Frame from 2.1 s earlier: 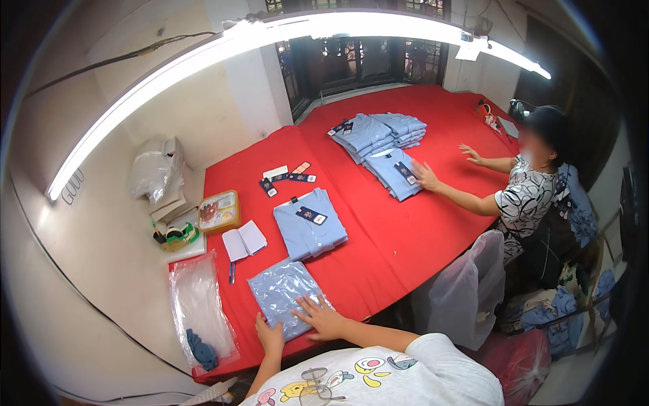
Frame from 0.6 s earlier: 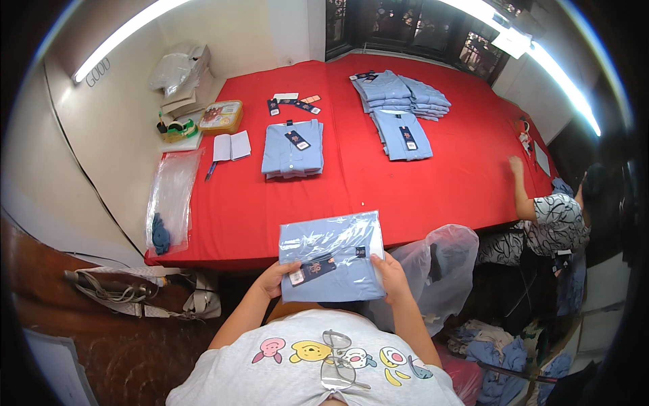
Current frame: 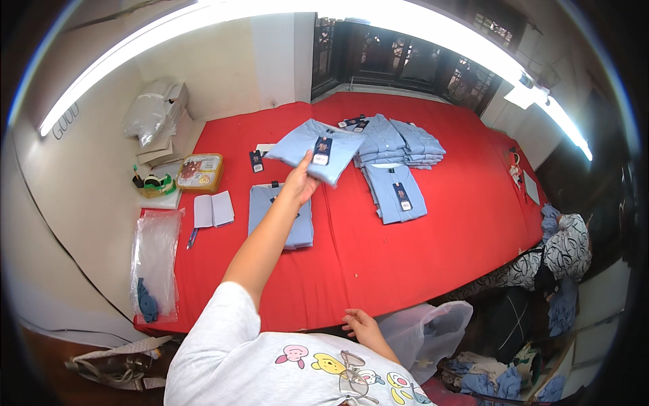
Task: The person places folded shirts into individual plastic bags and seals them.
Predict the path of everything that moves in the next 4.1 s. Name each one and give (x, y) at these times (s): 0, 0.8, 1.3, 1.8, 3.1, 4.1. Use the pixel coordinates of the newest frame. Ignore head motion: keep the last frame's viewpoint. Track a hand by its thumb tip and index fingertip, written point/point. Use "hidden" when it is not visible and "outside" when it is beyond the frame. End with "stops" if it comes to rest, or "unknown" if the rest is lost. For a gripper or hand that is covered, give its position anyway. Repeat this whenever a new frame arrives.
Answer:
folded blue shirt with tag: (283, 215) (283, 215) (283, 215) (283, 215) (281, 294) (282, 293)
clear plastic bag: hidden (159, 256) (159, 225) (319, 292) (336, 366) (326, 341)
left hand: (310, 154)/(319, 156) (164, 257)/(156, 254) (157, 230)/(154, 225) (287, 269)/(284, 267) (296, 302)/(288, 285) (295, 287)/(285, 262)
right hand: (347, 317)/(346, 313) (318, 302)/(320, 297) (318, 300)/(315, 293) (332, 261)/(329, 259) (336, 364)/(333, 360) (338, 338)/(344, 309)

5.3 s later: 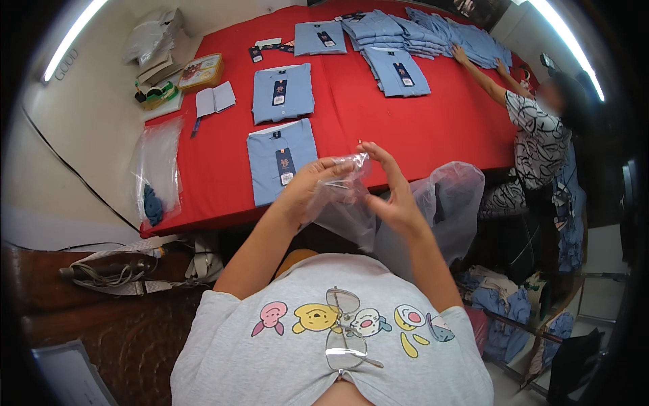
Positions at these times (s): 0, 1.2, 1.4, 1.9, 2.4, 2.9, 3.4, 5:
clear plastic bag: (341, 200) (356, 201) (342, 195) (329, 208) (329, 200) (285, 219) (289, 227) (298, 251)
left hand: (341, 163)/(349, 166) (344, 204)/(345, 190) (350, 194)/(353, 194) (335, 208)/(343, 202) (313, 199)/(323, 195) (276, 193)/(283, 196) (271, 211)/(274, 213) (274, 250)/(275, 246)
right hand: (366, 193)/(365, 151) (371, 171)/(376, 162) (377, 181)/(383, 171) (358, 176)/(360, 178) (370, 175)/(376, 173) (399, 177)/(397, 181) (350, 194)/(349, 197) (333, 261)/(330, 260)

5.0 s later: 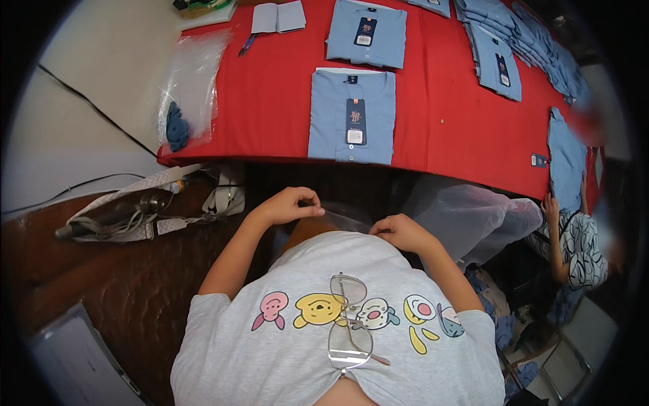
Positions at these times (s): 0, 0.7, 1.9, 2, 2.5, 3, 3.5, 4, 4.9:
clear plastic bag: (342, 218) (353, 193) (348, 178) (348, 178) (346, 175) (352, 172) (350, 169) (340, 162) (351, 177)
left hand: (316, 211)/(316, 205) (339, 163)/(354, 151) (303, 171)/(303, 172) (300, 169)/(300, 169) (313, 135)/(312, 124) (361, 144)/(369, 132) (318, 142)/(316, 134) (328, 138)/(324, 136) (335, 142)/(334, 136)
right hand: (376, 240)/(371, 236) (380, 207)/(372, 202) (374, 149)/(371, 145) (373, 150)/(370, 145) (390, 153)/(390, 146) (393, 148)/(391, 144) (392, 134)/(391, 131) (364, 118)/(370, 104) (382, 180)/(385, 180)

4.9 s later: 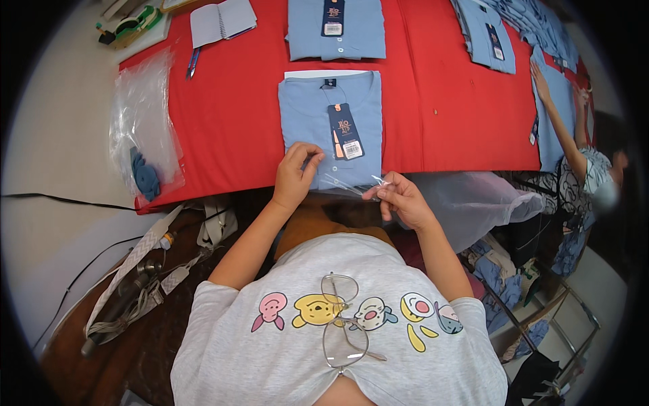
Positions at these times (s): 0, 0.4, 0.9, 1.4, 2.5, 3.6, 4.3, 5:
clear plastic bag: (345, 195) (344, 189) (356, 178) (353, 215) (336, 186) (338, 178) (338, 190) (330, 184)
left hand: (320, 157)/(317, 151) (374, 172)/(374, 162) (334, 174)/(326, 165) (322, 221)/(320, 218) (290, 187)/(287, 188) (346, 102)/(337, 81) (347, 124)/(343, 98) (309, 152)/(302, 150)
right hand: (379, 192)/(381, 191) (381, 185)/(380, 184) (373, 141)/(374, 138) (387, 216)/(387, 210) (373, 154)/(372, 149) (374, 148)/(378, 144) (373, 143)/(376, 136) (311, 97)/(312, 83)

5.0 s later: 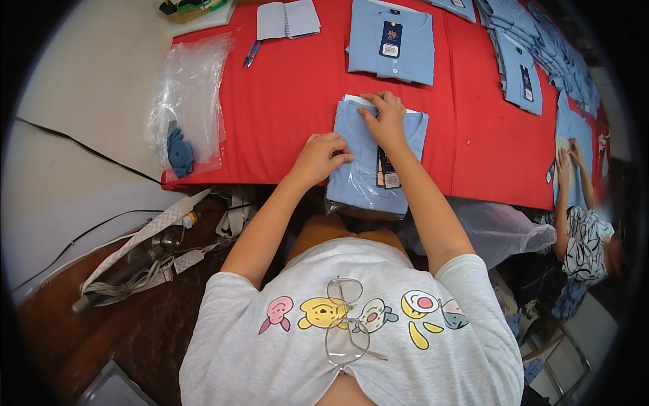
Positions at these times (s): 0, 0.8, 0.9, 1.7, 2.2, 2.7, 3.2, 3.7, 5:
folded blue shirt with tag: (376, 156) (373, 160) (372, 160) (374, 166) (375, 160) (370, 170) (368, 167) stops
clear plastic bag: (365, 195) (369, 193) (366, 195) (367, 193) (370, 179) (365, 179) stops
left hand: (350, 161)/(344, 158) (371, 151)/(374, 133) (392, 139)/(395, 116) (341, 169)/(339, 155) (346, 153)/(342, 148) (354, 131)/(348, 129) (351, 128)/(344, 127) (338, 144)/(330, 141) (343, 135)/(337, 140)
right hand: (360, 111)/(363, 97) (410, 186)/(412, 183) (409, 184)/(410, 181) (405, 168)/(408, 163) (406, 135)/(409, 123) (373, 127)/(371, 115) (415, 164)/(413, 156) (411, 160)/(414, 157) (374, 157)/(378, 151)

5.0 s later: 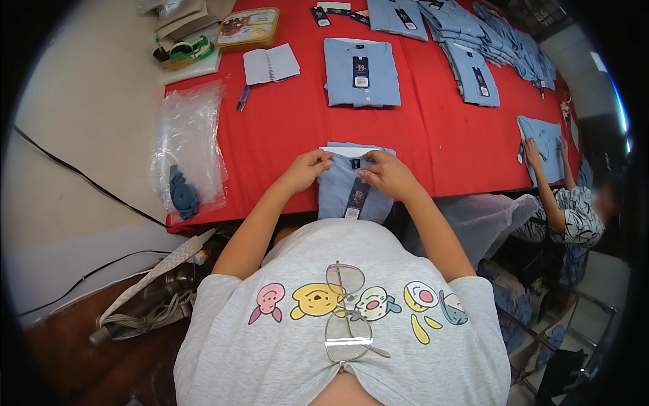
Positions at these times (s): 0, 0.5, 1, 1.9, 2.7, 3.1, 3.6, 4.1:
folded blue shirt with tag: (356, 186) (356, 185) (351, 187) (327, 150) (323, 138) (309, 117) (318, 146) (316, 152)
clear plastic bag: (355, 196) (356, 193) (351, 191) (321, 141) (321, 138) (316, 137) (323, 158) (319, 160)
left hand: (332, 163)/(327, 167) (337, 157)/(333, 154) (330, 146)/(326, 148) (311, 225)/(309, 217) (338, 187)/(348, 158) (324, 162)/(324, 140) (331, 153)/(326, 134) (331, 144)/(325, 119)
right hand: (362, 177)/(364, 172) (381, 177)/(380, 169) (373, 169)/(366, 156) (378, 190)/(366, 180) (355, 214)/(347, 199) (353, 214)/(350, 206) (360, 146)/(351, 132) (327, 151)/(330, 124)

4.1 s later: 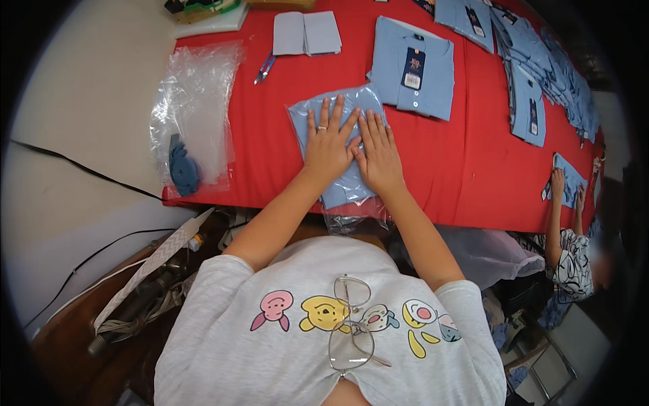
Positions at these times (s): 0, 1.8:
folded blue shirt with tag: (341, 145) (348, 157)
clear plastic bag: (343, 154) (351, 168)
left hand: (359, 138)/(359, 109) (349, 225)/(351, 211)
right hand: (354, 147)/(364, 116) (396, 207)/(390, 194)

